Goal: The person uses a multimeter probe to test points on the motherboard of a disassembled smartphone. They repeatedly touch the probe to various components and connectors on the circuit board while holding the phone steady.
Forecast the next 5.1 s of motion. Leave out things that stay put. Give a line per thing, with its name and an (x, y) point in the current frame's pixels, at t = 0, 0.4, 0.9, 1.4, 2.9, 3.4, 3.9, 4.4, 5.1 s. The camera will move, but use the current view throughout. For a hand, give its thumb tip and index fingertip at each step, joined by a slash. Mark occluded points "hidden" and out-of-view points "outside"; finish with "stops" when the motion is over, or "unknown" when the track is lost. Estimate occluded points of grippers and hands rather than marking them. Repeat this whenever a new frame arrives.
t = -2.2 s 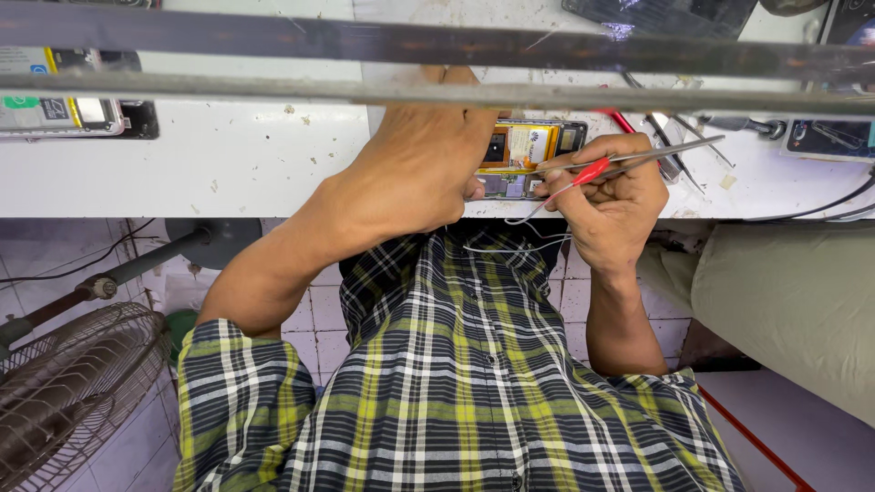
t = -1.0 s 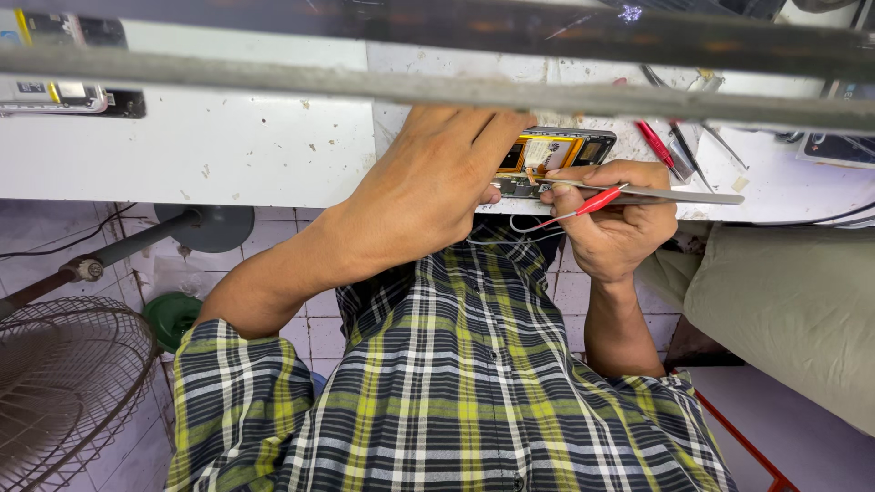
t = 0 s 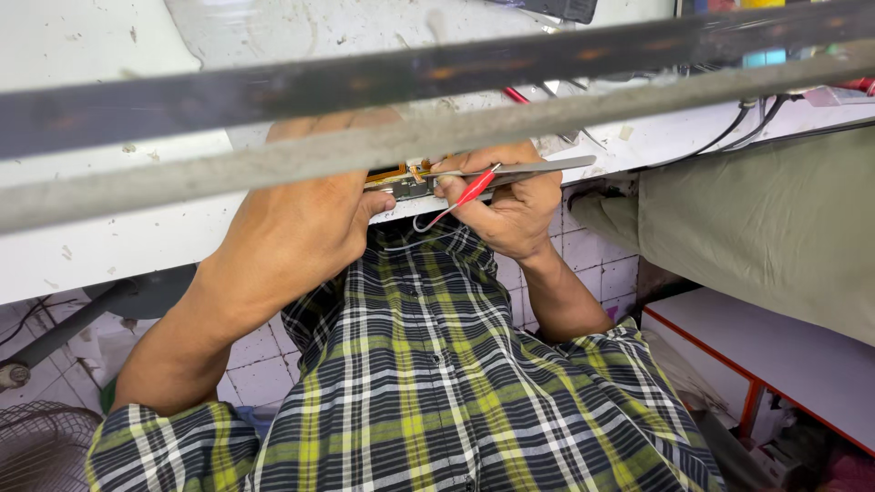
disassembled smartphone: (399, 175) (399, 162) (398, 158) (417, 155) stops
metal tweezers with red clip lead: (502, 169) (499, 169) (499, 167) (524, 159) (514, 162) (517, 162) (527, 160) (526, 160) (517, 170)
left hand: (389, 200)/(387, 135) (389, 200)/(384, 123) (389, 197)/(376, 138) (400, 196)/(402, 114) (396, 195)/(400, 111) unknown
right hand: (451, 179)/(473, 164) (444, 181)/(469, 163) (447, 179)/(470, 162) (463, 170)/(486, 152) (458, 172)/(483, 157) (460, 173)/(484, 155) (470, 169)/(495, 152) (470, 169)/(495, 151) (461, 175)/(485, 160)

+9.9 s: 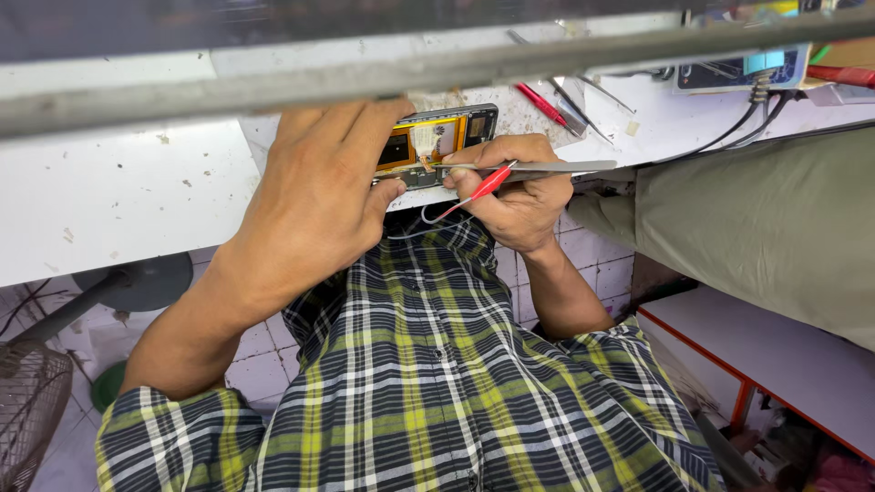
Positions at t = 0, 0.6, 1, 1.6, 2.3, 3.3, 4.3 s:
metal tweezers with red clip lead: (520, 167) (513, 153) (533, 159) (536, 165) (516, 172) (543, 159) (526, 157)
left hand: (398, 187)/(404, 111) (397, 184)/(407, 105) (408, 178)/(417, 101) (413, 179)/(419, 101) (399, 185)/(413, 107) (411, 180)/(415, 97) (409, 178)/(408, 95)
right hand: (462, 171)/(481, 159) (461, 163)/(484, 148) (474, 159)/(502, 144) (474, 163)/(502, 152) (460, 172)/(479, 162) (479, 160)/(509, 149) (467, 159)/(493, 144)

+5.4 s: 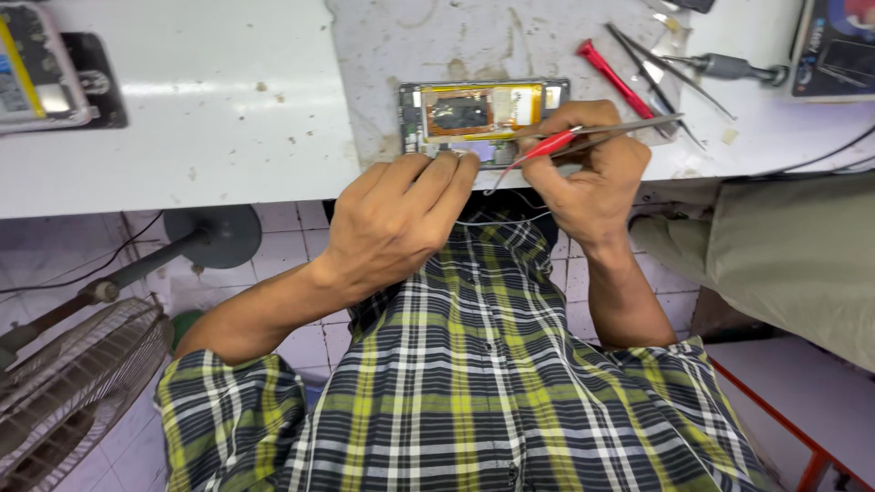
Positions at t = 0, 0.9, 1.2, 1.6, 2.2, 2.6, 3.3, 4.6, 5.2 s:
disassembled smartphone: (484, 123) (482, 122) (467, 121) (465, 119) (462, 119) (463, 119) (466, 120) (467, 121) (480, 122)
metal tweezers with red clip lead: (588, 131) (582, 129) (557, 133) (552, 131) (550, 131) (550, 131) (550, 131) (553, 129) (601, 117)
left hand: (450, 184)/(464, 149) (455, 187)/(457, 156) (455, 170)/(444, 160) (456, 171)/(440, 161) (448, 179)/(437, 161) (455, 175)/(437, 163) (458, 172)/(440, 161) (464, 183)/(442, 164) (453, 170)/(455, 159)
right hand: (523, 141)/(550, 127) (521, 138)/(547, 127) (509, 148)/(527, 133) (507, 148)/(517, 134) (507, 147)/(516, 131) (505, 148)/(515, 136) (506, 149)/(517, 137) (507, 144)/(518, 130) (537, 137)/(563, 115)

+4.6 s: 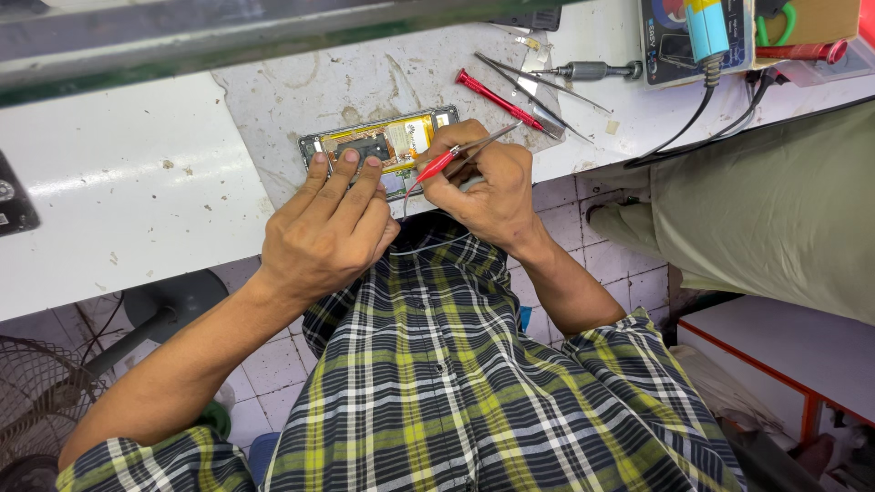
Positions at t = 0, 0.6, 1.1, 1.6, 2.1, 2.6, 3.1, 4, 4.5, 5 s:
disassembled smartphone: (383, 156) (389, 155) (393, 158) (393, 158) (393, 158) (393, 158) (395, 156) (433, 171) (429, 172) (413, 177)
metal tweezers with red clip lead: (462, 149) (501, 131) (528, 191) (531, 214) (564, 233) (487, 238) (526, 216) (540, 227) (593, 223) (598, 217)
left hand: (394, 213)/(368, 200) (376, 204)/(374, 193) (416, 269)/(412, 254) (399, 252)/(424, 245) (423, 275)/(423, 256) (431, 267)/(427, 250) (396, 214)/(343, 113) (442, 216)/(412, 147) (446, 206)/(409, 157) (435, 215)/(412, 140)
right hand: (424, 170)/(431, 156) (450, 158)/(468, 135) (477, 219)/(488, 198) (474, 225)/(490, 205) (504, 233)/(508, 222) (454, 266)/(454, 249) (471, 224)/(471, 216) (475, 213)/(481, 207) (525, 198)/(529, 191) (545, 223)/(528, 196)

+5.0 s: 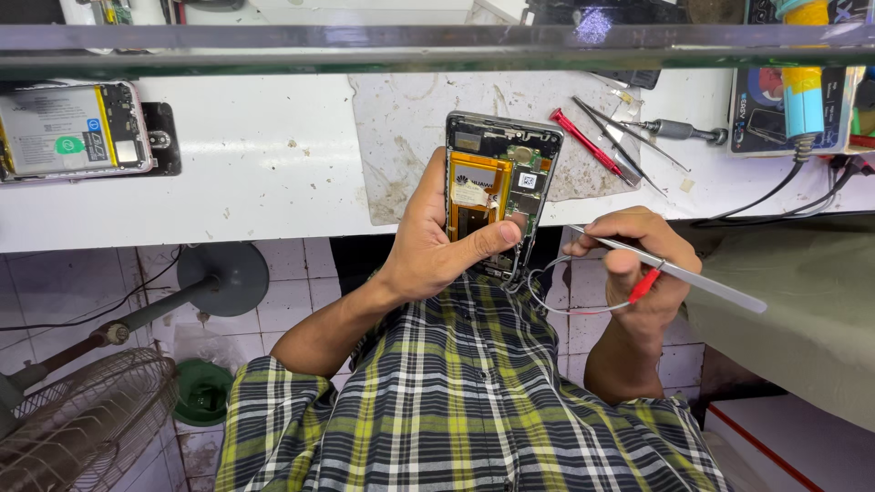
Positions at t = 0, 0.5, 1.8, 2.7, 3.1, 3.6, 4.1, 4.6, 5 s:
disassembled smartphone: (495, 195) (499, 197) (507, 194) (558, 231) (508, 187) (520, 182) (531, 194) (519, 192) (509, 210)
metal tweezers with red clip lead: (663, 265) (651, 320) (678, 305) (703, 350) (678, 325) (576, 284) (574, 276) (611, 288) (676, 292)
left hand: (509, 232)/(500, 163) (521, 228)/(512, 160) (534, 230)/(544, 194) (563, 275)/(558, 215) (539, 219)/(540, 163) (539, 222)/(513, 156) (553, 245)/(523, 166) (535, 232)/(518, 166) (520, 249)/(528, 170)
right hand: (610, 260)/(593, 234) (564, 294)/(570, 273) (605, 283)/(611, 261) (627, 297)/(658, 282) (615, 299)/(625, 280) (552, 254)/(585, 221) (563, 225)/(582, 211) (575, 249)/(599, 198) (607, 268)/(622, 243)

